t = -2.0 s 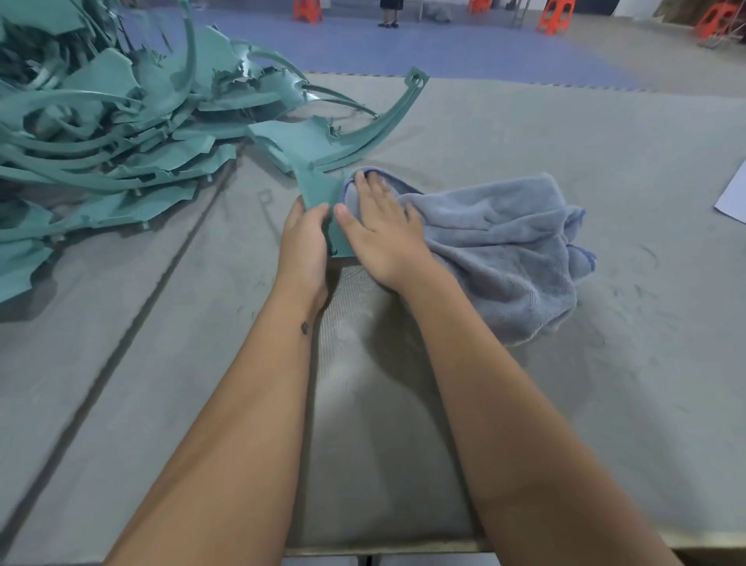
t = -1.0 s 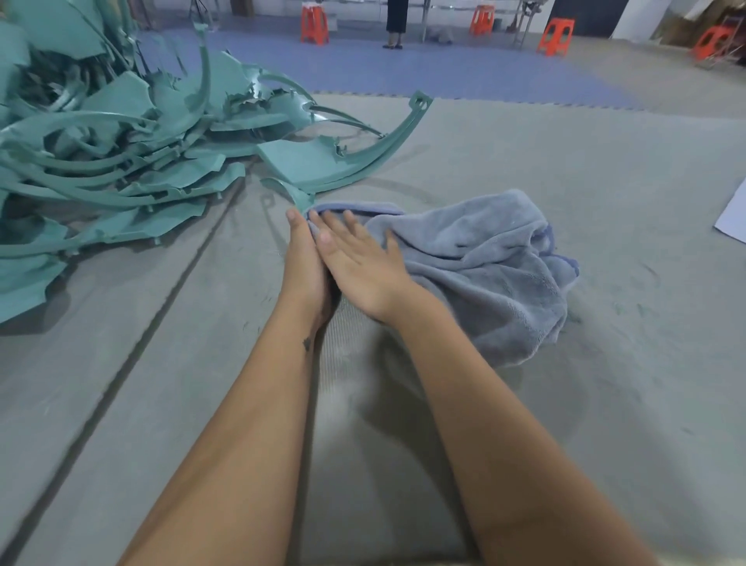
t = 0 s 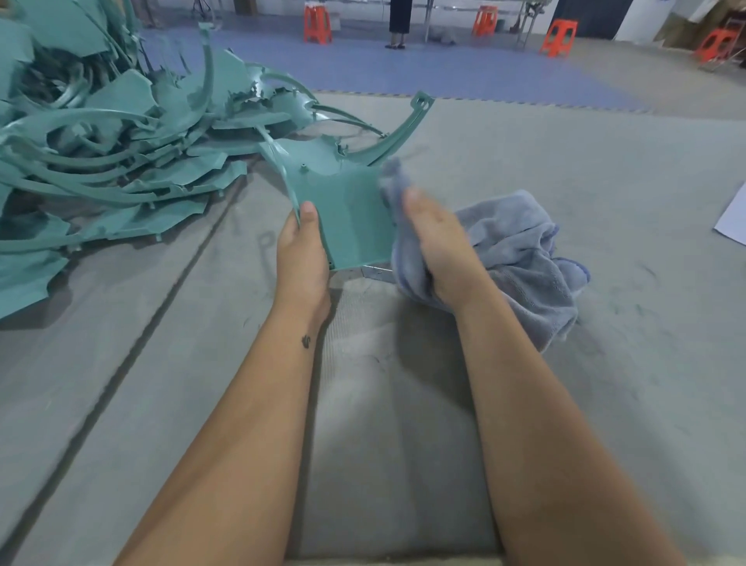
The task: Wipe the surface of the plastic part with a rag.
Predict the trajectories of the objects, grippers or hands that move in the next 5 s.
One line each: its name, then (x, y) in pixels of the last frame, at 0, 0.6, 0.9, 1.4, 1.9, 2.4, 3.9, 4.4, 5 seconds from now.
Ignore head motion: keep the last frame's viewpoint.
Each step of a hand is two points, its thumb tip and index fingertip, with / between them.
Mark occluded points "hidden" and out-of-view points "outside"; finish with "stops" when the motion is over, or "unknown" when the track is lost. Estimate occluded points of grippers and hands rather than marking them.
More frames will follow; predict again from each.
teal plastic part with curved arm: (347, 214) (357, 215) (349, 214) (372, 204) (306, 223) (302, 238) (302, 203) (307, 228) (302, 230)
blue-grey rag: (507, 257) (512, 255) (503, 258) (499, 257) (473, 259) (469, 261) (451, 255) stops
left hand: (306, 203)/(331, 197) (310, 203)/(334, 197) (299, 204)/(322, 198) (332, 211)/(306, 191) (276, 196)/(341, 191) (298, 216)/(336, 193) (275, 203)/(343, 204) (314, 211)/(349, 192) (295, 214)/(336, 203)
right hand: (406, 195)/(388, 189) (464, 193)/(438, 193) (403, 207)/(397, 220) (406, 177)/(377, 186) (328, 255)/(321, 252) (329, 234)/(329, 214) (311, 259)/(332, 290) (321, 229)/(321, 235) (322, 236)/(317, 244)

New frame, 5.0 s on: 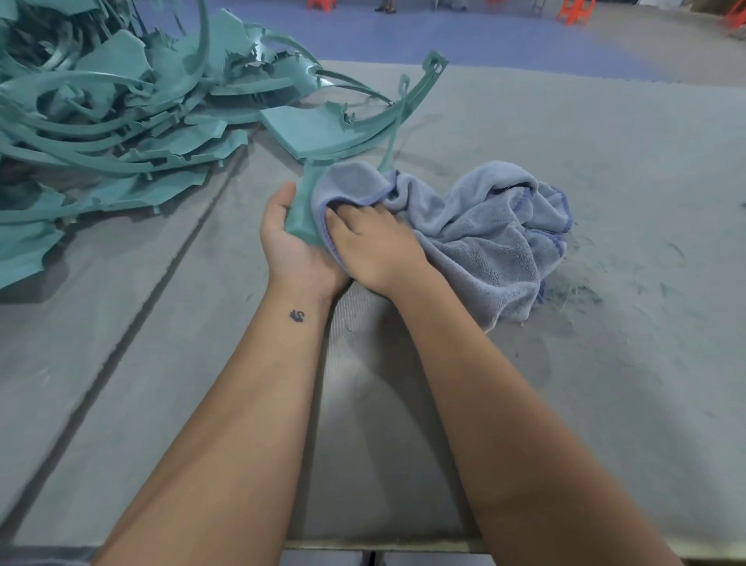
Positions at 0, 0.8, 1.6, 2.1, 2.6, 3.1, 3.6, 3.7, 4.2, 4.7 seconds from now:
teal plastic part with curved arm: (307, 201) (312, 201) (319, 177) (389, 144) (351, 154) (356, 198) (350, 211) (352, 205) (357, 161) (358, 158)
blue-grey rag: (466, 231) (472, 231) (485, 233) (505, 230) (491, 231) (528, 223) (499, 195) (495, 190) (506, 232) (500, 232)
left hand: (299, 183)/(343, 171) (314, 186)/(349, 165) (269, 177)/(308, 147) (328, 163)/(368, 159) (345, 192)/(339, 185) (329, 207)/(332, 188) (325, 213)/(331, 190) (329, 205)/(338, 189) (343, 191)/(331, 168) (348, 199)/(344, 174)
right hand: (328, 207)/(322, 217) (335, 208)/(330, 231) (373, 209)/(370, 192) (438, 183)/(429, 183) (383, 197)/(392, 201) (471, 166)/(470, 155) (520, 162)/(524, 147) (505, 164)/(506, 148) (406, 195)/(400, 198) (401, 200)/(405, 212)

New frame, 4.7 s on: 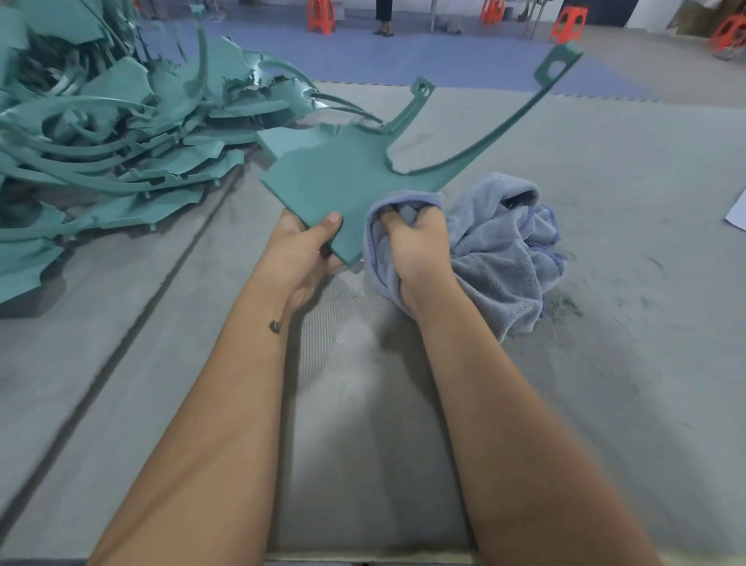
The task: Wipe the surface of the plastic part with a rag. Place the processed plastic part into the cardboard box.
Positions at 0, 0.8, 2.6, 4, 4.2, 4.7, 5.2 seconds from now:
teal plastic part with curved arm: (347, 177) (359, 233) (299, 173) (352, 201) (387, 196) outside outside
blue-grey rag: (484, 247) (493, 218) (454, 240) (514, 273) stops
left hand: (338, 216)/(334, 193) (338, 242)/(345, 216) (308, 211)/(322, 197) (330, 209)/(334, 198) (359, 204)/(359, 183) (671, 289)/(643, 257) outside
right hand: (388, 217)/(393, 228) (544, 187)/(537, 176) (327, 226)/(304, 240) (393, 222)/(390, 209) (428, 220)/(422, 211) outside outside

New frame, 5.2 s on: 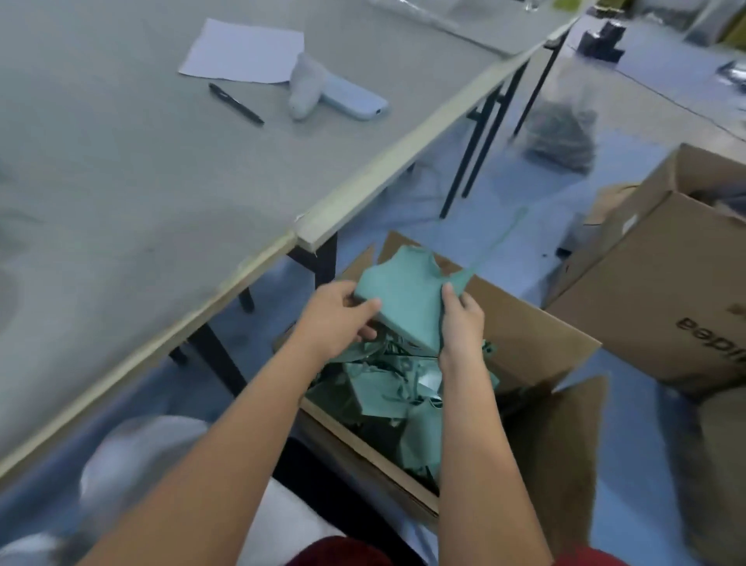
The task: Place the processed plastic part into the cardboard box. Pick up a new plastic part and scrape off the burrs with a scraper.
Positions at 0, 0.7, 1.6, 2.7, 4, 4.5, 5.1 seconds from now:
teal plastic part with curved arm: (410, 292) (347, 382) hidden hidden hidden hidden hidden
left hand: (377, 303)/(380, 301) (322, 247)/(343, 246) outside outside outside outside outside
right hand: (447, 286)/(437, 286) (393, 226)/(388, 214) outside outside outside outside outside

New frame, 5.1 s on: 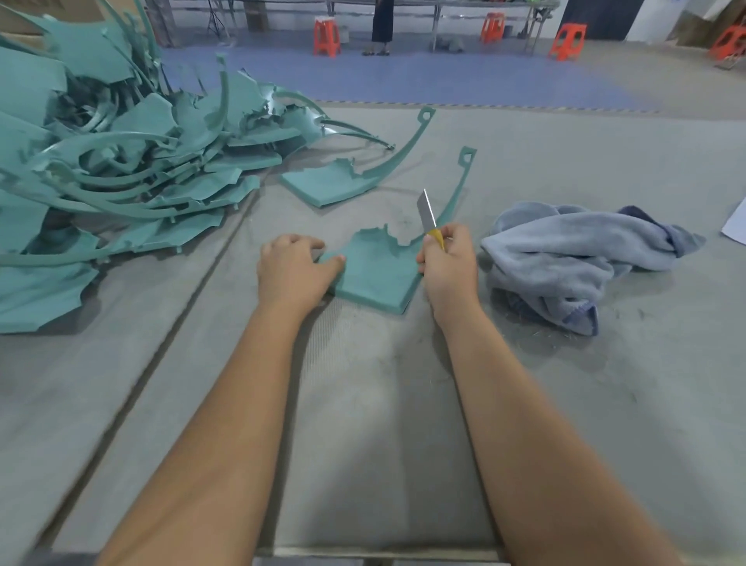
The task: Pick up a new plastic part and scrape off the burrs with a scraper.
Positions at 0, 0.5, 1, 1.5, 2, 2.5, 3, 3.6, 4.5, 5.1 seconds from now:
yellow-handled scraper: (434, 228) (447, 224) (461, 221) (443, 229) (455, 220) (450, 224) (419, 232) (367, 236) (359, 235) (383, 223)
teal plastic part with curved arm: (380, 268) (396, 264) (369, 251) (405, 215) (403, 238) (374, 240) (363, 231) (368, 216) (369, 221) (362, 222)
left hand: (339, 257)/(318, 243) (402, 296)/(378, 242) (332, 238)/(313, 214) (387, 251)/(401, 222) (349, 234)/(351, 215) (340, 224)/(341, 216) (356, 252)/(365, 231) (345, 232)/(359, 228) (347, 240)/(371, 225) (347, 230)/(362, 222)
right hand: (430, 238)/(430, 239) (472, 215)/(444, 223) (454, 221)/(447, 240) (437, 206)/(422, 214) (442, 221)/(442, 232) (441, 224)/(438, 228) (437, 214)/(395, 239) (368, 239)/(379, 264) (363, 246)/(372, 264) (385, 231)/(392, 250)

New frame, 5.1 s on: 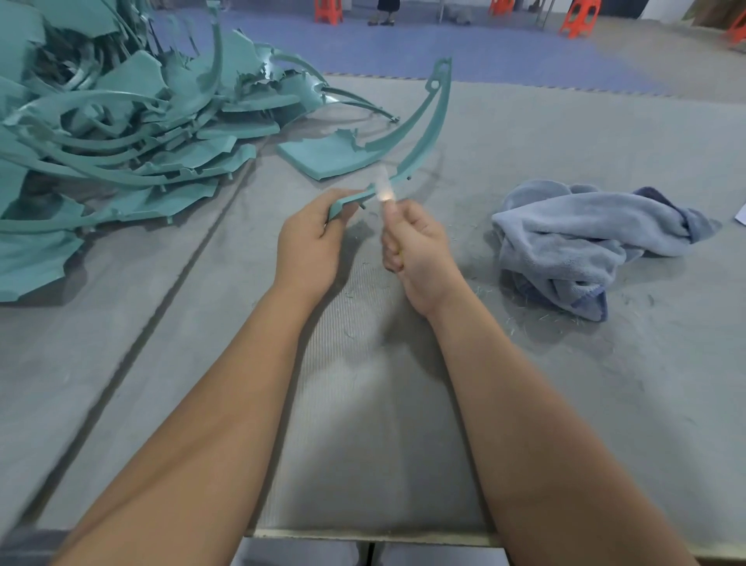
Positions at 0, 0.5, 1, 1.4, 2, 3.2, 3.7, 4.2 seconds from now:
yellow-handled scraper: (386, 196) (409, 206) (463, 180) (416, 206) (424, 191) (356, 229) (365, 226) (399, 200)
teal plastic part with curved arm: (364, 195) (319, 236) (356, 141) (341, 181) (387, 164) (403, 163) (407, 174) (400, 183)
left hand: (347, 204)/(363, 194) (298, 181)/(307, 194) (316, 197)/(333, 202) (377, 227)/(386, 203) (381, 229)/(408, 232) (350, 212)/(352, 234) (356, 223)/(355, 238) (355, 221)/(349, 245)
right hand: (387, 206)/(394, 226) (404, 208)/(417, 230) (455, 175)/(457, 211) (408, 212)/(424, 233) (417, 196)/(406, 201) (363, 222)/(366, 245) (370, 220)/(374, 240) (402, 201)/(401, 218)

